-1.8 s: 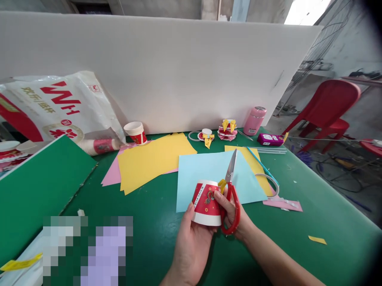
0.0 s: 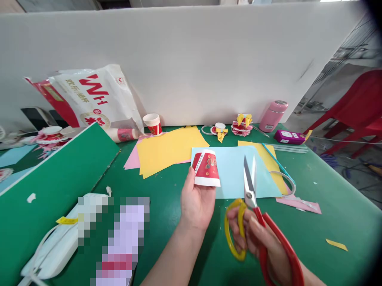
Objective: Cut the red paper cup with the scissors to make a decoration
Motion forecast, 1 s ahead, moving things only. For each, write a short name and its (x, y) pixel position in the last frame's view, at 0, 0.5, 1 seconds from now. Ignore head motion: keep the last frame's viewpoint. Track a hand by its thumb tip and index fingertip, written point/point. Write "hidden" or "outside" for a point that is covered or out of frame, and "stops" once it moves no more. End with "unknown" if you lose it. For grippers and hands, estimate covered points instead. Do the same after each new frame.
red paper cup: (207, 168) (202, 159) (205, 172)
scissors with red and yellow handles: (254, 214) (259, 210) (264, 206)
left hand: (193, 168)/(199, 159) (188, 162)/(194, 151) (191, 173)/(196, 162)

